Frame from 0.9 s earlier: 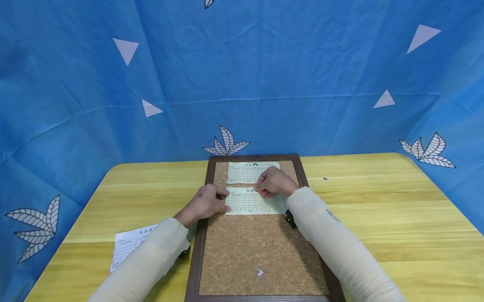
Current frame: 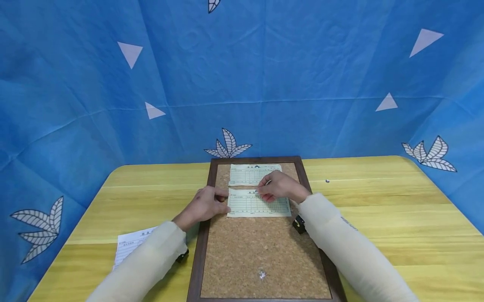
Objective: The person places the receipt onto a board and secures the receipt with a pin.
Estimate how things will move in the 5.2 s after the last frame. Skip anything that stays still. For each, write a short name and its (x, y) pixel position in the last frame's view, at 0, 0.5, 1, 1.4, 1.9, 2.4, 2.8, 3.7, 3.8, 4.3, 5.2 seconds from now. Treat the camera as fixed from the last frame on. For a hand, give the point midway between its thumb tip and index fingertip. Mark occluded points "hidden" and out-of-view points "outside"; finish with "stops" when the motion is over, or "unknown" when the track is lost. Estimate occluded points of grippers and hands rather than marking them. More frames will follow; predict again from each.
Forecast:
left hand: (232, 200) (231, 200) (229, 202) (227, 204) (222, 205) (215, 207) (212, 209) (205, 210) (204, 210) (199, 209) (182, 216)
right hand: (259, 190) (262, 192) (266, 195) (269, 199) (274, 204) (280, 208) (285, 211) (298, 217) (300, 217) (305, 220) (314, 227)

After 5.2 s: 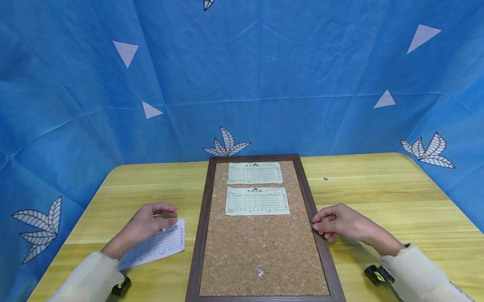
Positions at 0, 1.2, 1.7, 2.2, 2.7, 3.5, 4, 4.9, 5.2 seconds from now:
white paper receipt: (154, 246) (154, 246) (154, 246) (154, 246) (154, 241) (155, 237) (153, 234) (162, 229) (167, 229)
left hand: (180, 215) (153, 224) (141, 227) (130, 232) (127, 232) (127, 229) (125, 227) (133, 222) (137, 221)

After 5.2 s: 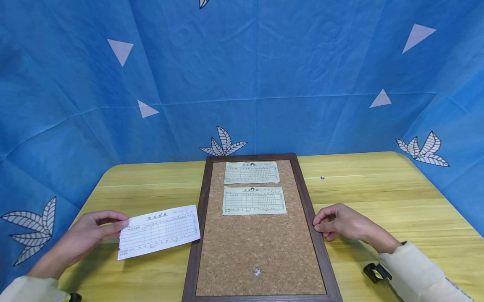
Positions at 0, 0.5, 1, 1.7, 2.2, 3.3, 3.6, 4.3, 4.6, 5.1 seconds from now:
white paper receipt: (160, 231) (164, 229) (172, 228) (181, 226) (186, 224) (194, 227) (197, 226) (202, 226) (204, 226) (209, 226)
left hand: (133, 222) (138, 220) (145, 218) (154, 214) (158, 213) (165, 215) (168, 215) (172, 214) (175, 213) (179, 212)
right hand: (316, 227) (313, 225) (306, 220) (294, 218) (287, 215) (265, 219) (259, 221) (247, 223) (243, 224) (243, 222)

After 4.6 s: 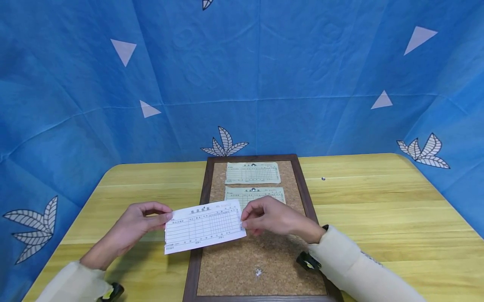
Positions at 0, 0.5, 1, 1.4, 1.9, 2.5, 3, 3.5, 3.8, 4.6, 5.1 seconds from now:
white paper receipt: (206, 226) (210, 226) (215, 227) (221, 226) (229, 224) (239, 224) (247, 224) (252, 225) (254, 226) (257, 229) (257, 233)
left hand: (176, 213) (181, 212) (185, 213) (190, 212) (199, 210) (208, 209) (216, 208) (221, 208) (224, 210) (227, 213) (228, 216)
right hand: (245, 225) (244, 222) (249, 223) (254, 224) (262, 223) (272, 226) (278, 227) (283, 228) (285, 228) (287, 232) (287, 234)

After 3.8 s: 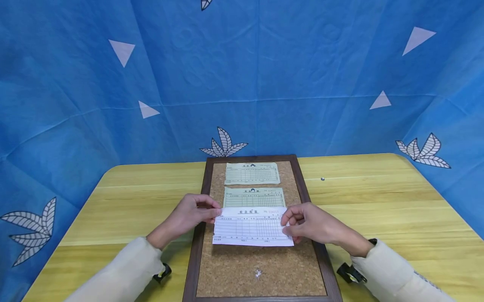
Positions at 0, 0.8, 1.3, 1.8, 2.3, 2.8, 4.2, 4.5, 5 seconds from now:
white paper receipt: (253, 226) (256, 230) (257, 233) (257, 236) stops
left hand: (223, 210) (227, 214) (228, 217) (228, 219) stops
right hand: (284, 229) (286, 232) (287, 235) (285, 237) stops

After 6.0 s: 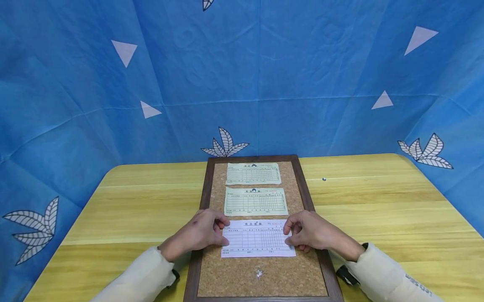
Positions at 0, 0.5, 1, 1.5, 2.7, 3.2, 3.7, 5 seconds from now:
right hand: (286, 239) (287, 239) (287, 239) (288, 236) (304, 199) (314, 189) (320, 183) (326, 171)

